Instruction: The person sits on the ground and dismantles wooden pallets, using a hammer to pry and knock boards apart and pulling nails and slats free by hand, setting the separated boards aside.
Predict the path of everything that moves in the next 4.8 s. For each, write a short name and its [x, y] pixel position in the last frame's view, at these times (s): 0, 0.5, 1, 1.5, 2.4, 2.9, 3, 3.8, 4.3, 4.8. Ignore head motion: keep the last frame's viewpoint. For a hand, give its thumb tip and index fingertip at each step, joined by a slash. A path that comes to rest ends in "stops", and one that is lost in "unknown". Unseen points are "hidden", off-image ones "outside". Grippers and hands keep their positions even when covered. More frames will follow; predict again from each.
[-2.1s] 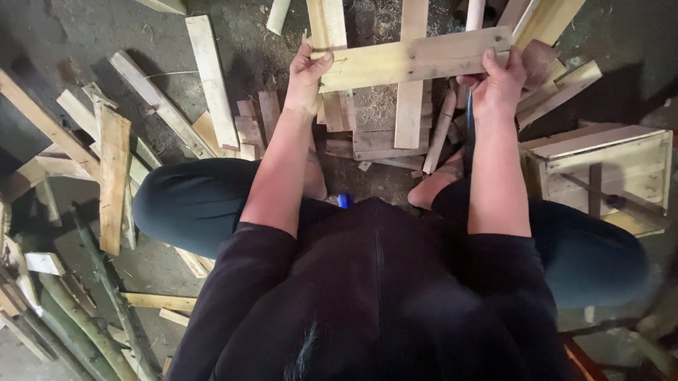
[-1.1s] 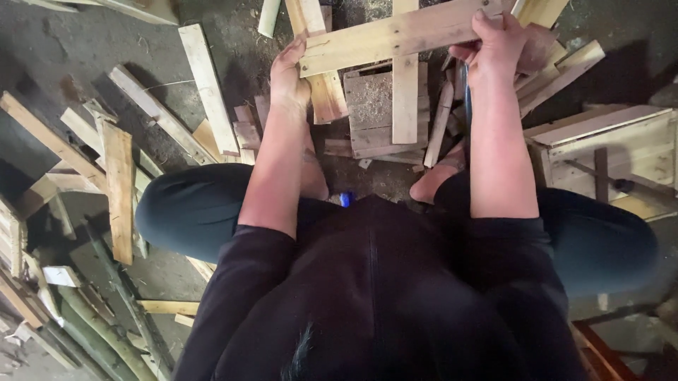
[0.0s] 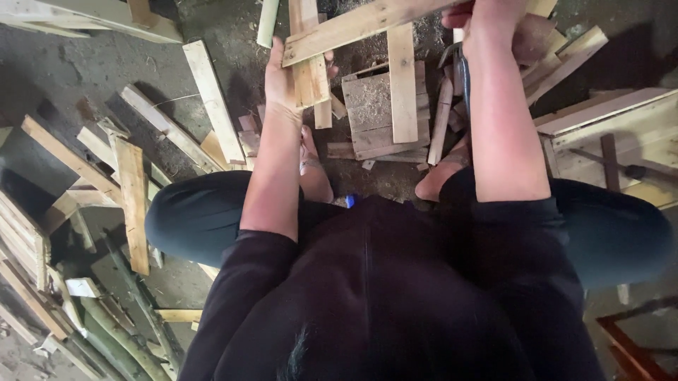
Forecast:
L-shaped assembly of nailed wooden planks: [337, 33] [335, 37] [334, 39] [348, 48] [354, 63] [356, 70] [360, 68] [348, 46] outside outside
left hand: [277, 38]/[313, 30] [274, 47]/[309, 37] [274, 47]/[309, 34] [280, 52]/[325, 45] [329, 41]/[346, 56] [329, 63]/[341, 70] [333, 51]/[348, 60] [325, 52]/[366, 36] [336, 80]/[366, 6] outside
right hand: outside outside outside [479, 24]/[477, 14] [388, 100]/[359, 58] [389, 100]/[371, 58] [402, 94]/[365, 60] [354, 116]/[348, 21] outside [326, 15]/outside

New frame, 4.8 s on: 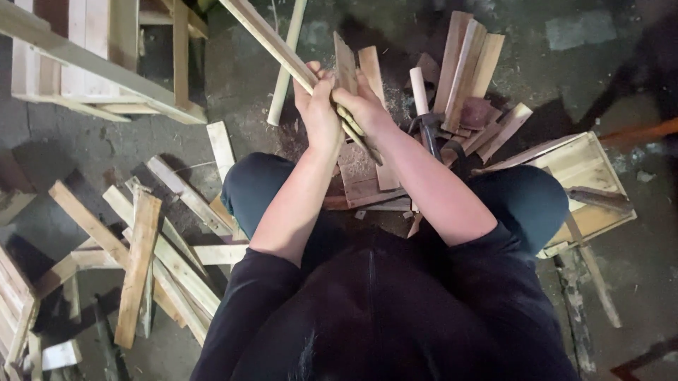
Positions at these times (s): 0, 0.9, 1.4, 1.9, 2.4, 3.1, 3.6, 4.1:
L-shaped assembly of nailed wooden planks: [337, 85] [348, 103] [348, 100] [359, 102] [363, 118] [332, 108] [332, 141] [345, 160]
left hand: [327, 83]/[318, 66] [363, 109]/[359, 91] [378, 110]/[365, 95] [387, 110]/[370, 92] [336, 95]/[335, 86] [340, 153]/[331, 128] [322, 168]/[323, 164] [330, 185]/[332, 173]
right hand: [339, 95]/[355, 71] [357, 110]/[348, 107] [359, 112]/[365, 99] [371, 105]/[375, 93] [376, 115]/[381, 103] [338, 127]/[348, 101] [347, 133]/[360, 126] [364, 158]/[368, 155]

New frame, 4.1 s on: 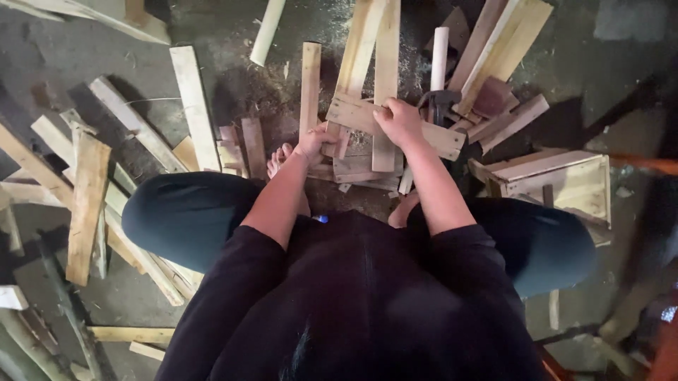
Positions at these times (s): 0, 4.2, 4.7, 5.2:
L-shaped assembly of nailed wooden planks: [357, 113] [379, 112] [388, 128] [388, 128]
left hand: [336, 141]/[340, 127] [350, 135]/[353, 129] [233, 167]/[258, 161] [264, 180]/[269, 174]
right hand: [377, 114]/[382, 111] [663, 141]/[666, 113] [535, 127]/[530, 110] unknown

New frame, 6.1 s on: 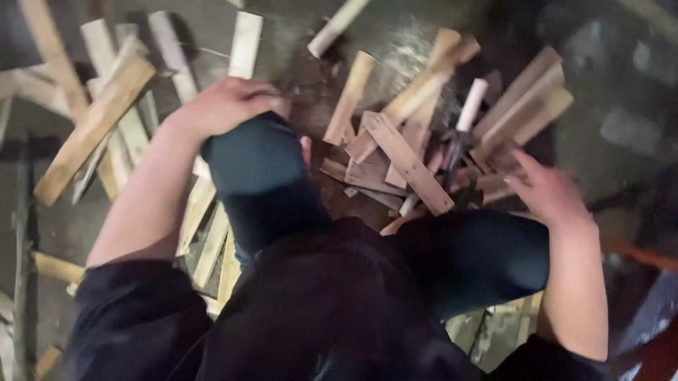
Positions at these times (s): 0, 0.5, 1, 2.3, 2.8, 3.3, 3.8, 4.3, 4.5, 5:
claw hammer with dark handle: [453, 159] [453, 159] [453, 159] [448, 159] [464, 161] [453, 127] [397, 129] stops
left hand: [272, 107]/[275, 93] [309, 115]/[290, 100] [357, 161]/[348, 161] [372, 144]/[361, 115] [363, 149]/[348, 142] [363, 151]/[350, 149] [370, 145]/[360, 137] [375, 137]/[368, 126] [375, 137]/[368, 114] [376, 139]/[371, 121]
right hand: [513, 187]/[518, 159] [437, 174]/[442, 168] [408, 174]/[420, 164] [443, 174]/[450, 179] [460, 187]/[464, 188] [445, 152]/[451, 155] [401, 147]/[411, 156] stops

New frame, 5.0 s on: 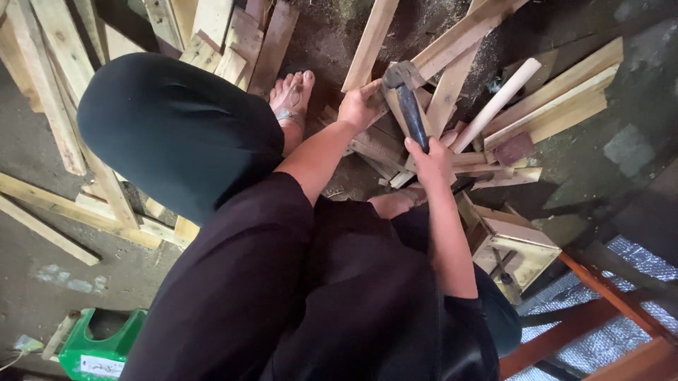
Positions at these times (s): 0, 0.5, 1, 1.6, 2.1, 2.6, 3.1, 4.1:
L-shaped assembly of nailed wooden planks: [396, 97] [397, 97] [401, 87] [400, 92] [400, 91] [403, 91] stops

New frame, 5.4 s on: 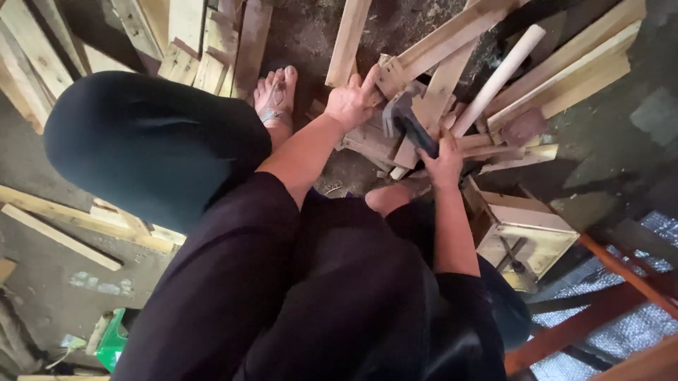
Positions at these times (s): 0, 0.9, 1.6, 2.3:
claw hammer with dark handle: [413, 127] [378, 61] [405, 87] [412, 109]
left hand: [371, 108]/[376, 66] [367, 93]/[365, 80] [375, 102]/[370, 73] [369, 107]/[371, 74]
right hand: [420, 152]/[440, 128] [391, 94]/[394, 72] [410, 121]/[423, 118] [407, 138]/[415, 151]

